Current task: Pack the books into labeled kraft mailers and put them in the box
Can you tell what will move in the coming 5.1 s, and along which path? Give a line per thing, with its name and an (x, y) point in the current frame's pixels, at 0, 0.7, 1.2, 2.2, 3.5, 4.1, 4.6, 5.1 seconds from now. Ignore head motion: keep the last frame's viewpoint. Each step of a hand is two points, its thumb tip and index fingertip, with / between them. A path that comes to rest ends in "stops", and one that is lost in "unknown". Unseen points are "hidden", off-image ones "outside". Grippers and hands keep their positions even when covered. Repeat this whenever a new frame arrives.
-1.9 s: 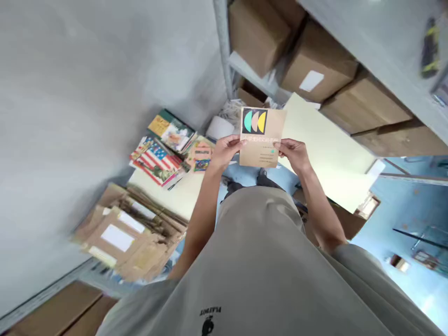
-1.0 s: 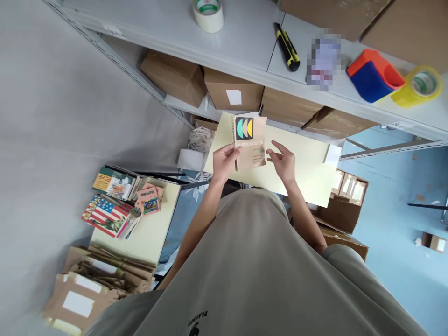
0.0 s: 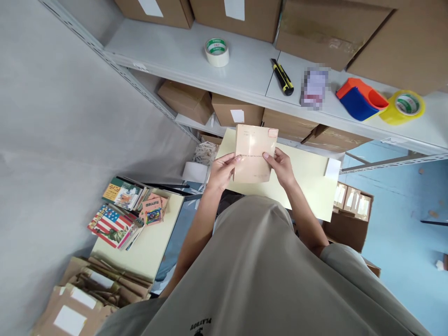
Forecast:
tan book with colorful semicircles: (254, 154) (260, 149) (253, 147) (250, 152) (257, 143) (256, 149) (250, 152) (248, 154)
left hand: (242, 157)/(242, 154) (243, 151)/(243, 150) (249, 153)/(245, 152) (240, 153)/(237, 150) (236, 144)/(241, 142) (238, 147)/(235, 146) (238, 152)/(237, 162) (240, 157)/(241, 150)
right hand: (265, 153)/(261, 149) (273, 150)/(265, 152) (268, 147)/(267, 145) (266, 149)/(265, 142) (275, 144)/(266, 138) (276, 146)/(273, 145) (264, 152)/(267, 164) (257, 153)/(260, 151)

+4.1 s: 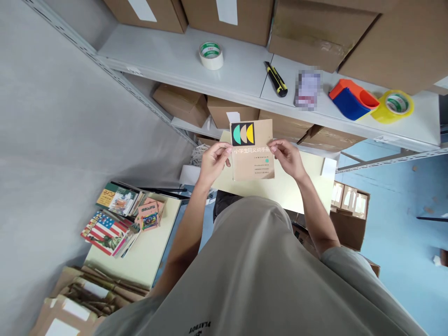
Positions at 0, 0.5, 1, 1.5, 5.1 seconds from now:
tan book with colorful semicircles: (252, 150) (246, 154) (244, 155) (252, 143) (225, 153)
left hand: (234, 149)/(232, 148) (234, 153)/(233, 164) (236, 159)/(238, 151) (247, 161)/(253, 158) unknown
right hand: (271, 147)/(268, 146) (260, 153)/(263, 164) (253, 154)/(257, 152) (242, 152)/(249, 155) (187, 162)/(188, 157)

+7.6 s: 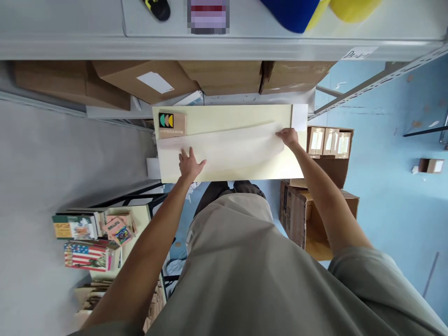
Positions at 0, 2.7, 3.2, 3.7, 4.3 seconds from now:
tan book with colorful semicircles: (171, 125) (251, 143) (250, 143) (251, 142) (245, 142)
left hand: (211, 158)/(196, 150) (248, 141)/(240, 145) (242, 144)/(237, 145) (243, 144)/(238, 143) (246, 147)/(241, 146)
right hand: (276, 133)/(278, 135) (262, 139)/(259, 139) (265, 140)/(262, 140) (269, 142)/(270, 144) (251, 147)/(247, 147)

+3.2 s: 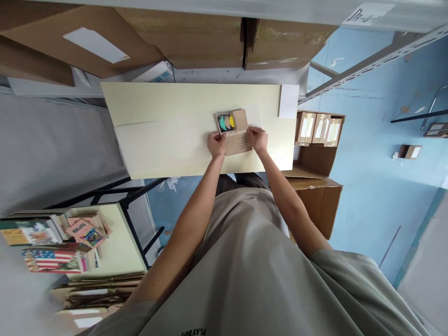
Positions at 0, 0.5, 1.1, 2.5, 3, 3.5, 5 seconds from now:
tan book with colorful semicircles: (234, 133) (235, 131) (227, 132) (230, 131) (222, 127) (203, 132) (188, 144)
white foam wrapping sheet: (196, 146) (195, 144) (193, 141) (189, 140) (198, 136) (198, 136) (179, 145)
left hand: (224, 133)/(219, 134) (226, 133)/(220, 132) (228, 138)/(223, 136) (242, 142)/(237, 141) (235, 150)/(232, 139) (210, 150)/(208, 153) (180, 135)/(185, 122)
right hand: (250, 129)/(247, 129) (255, 132)/(255, 134) (234, 137)/(230, 137) (236, 121)/(242, 130) (228, 113)/(235, 115) (203, 123)/(204, 112) (182, 136)/(169, 118)

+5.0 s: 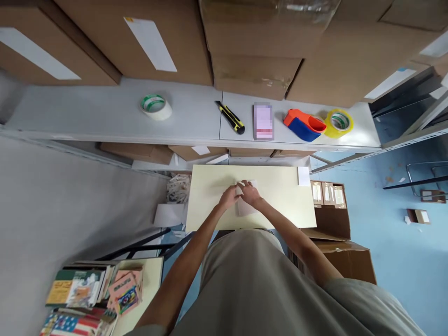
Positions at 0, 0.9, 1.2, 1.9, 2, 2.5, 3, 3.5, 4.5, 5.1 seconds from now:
white foam wrapping sheet: (242, 201) (239, 199) (239, 199) (234, 197) (234, 198) (233, 199) (233, 200) (232, 200) (237, 197) (240, 197)
yellow and black utility knife: (231, 118) (234, 128) (244, 179) (241, 193) (241, 193) (239, 192) (239, 192) (239, 195) (241, 208) (244, 217)
left hand: (238, 194)/(242, 186) (224, 165)/(228, 159) (234, 203)/(236, 192) (233, 201)/(236, 188) (232, 201)/(235, 188) (235, 200)/(236, 186) (235, 201)/(236, 186) (236, 201)/(237, 186) (238, 204)/(237, 186) (239, 204)/(236, 186)
right hand: (242, 195)/(235, 184) (233, 139)/(232, 127) (243, 185)/(241, 176) (240, 199)/(241, 190) (240, 199)/(241, 189) (239, 199)/(239, 188) (238, 199)/(239, 188) (239, 202)/(240, 191) (241, 214)/(242, 204) (245, 223)/(245, 212)

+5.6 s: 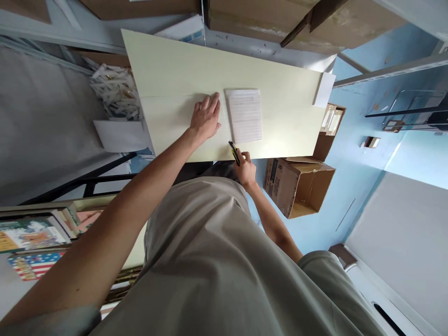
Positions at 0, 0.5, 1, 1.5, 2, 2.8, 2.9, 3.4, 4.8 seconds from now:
tan book with colorful semicircles: (245, 116) (245, 116) (245, 116) (245, 116) (242, 116) (282, 115) (298, 105) (354, 75) (334, 112)
white foam wrapping sheet: (239, 117) (245, 119) (245, 119) (245, 119) (243, 116) (285, 115) (301, 105) (362, 73) (347, 114)
yellow and black utility knife: (235, 154) (239, 153) outside hidden hidden hidden hidden hidden hidden
left hand: (231, 131)/(224, 99) (221, 123)/(222, 102) (248, 16)/outside (233, 99)/(233, 89) (232, 131)/(230, 121) (263, 111)/(255, 109) (270, 99)/(258, 96) (339, 68)/(293, 97) (322, 108)/(278, 115)
right hand: (238, 162)/(236, 149) (243, 162)/(240, 146) outside outside (252, 123)/(252, 115) (283, 111)/(277, 112) (305, 105)/(290, 103) (379, 82)/(338, 77) (389, 106)/(333, 115)

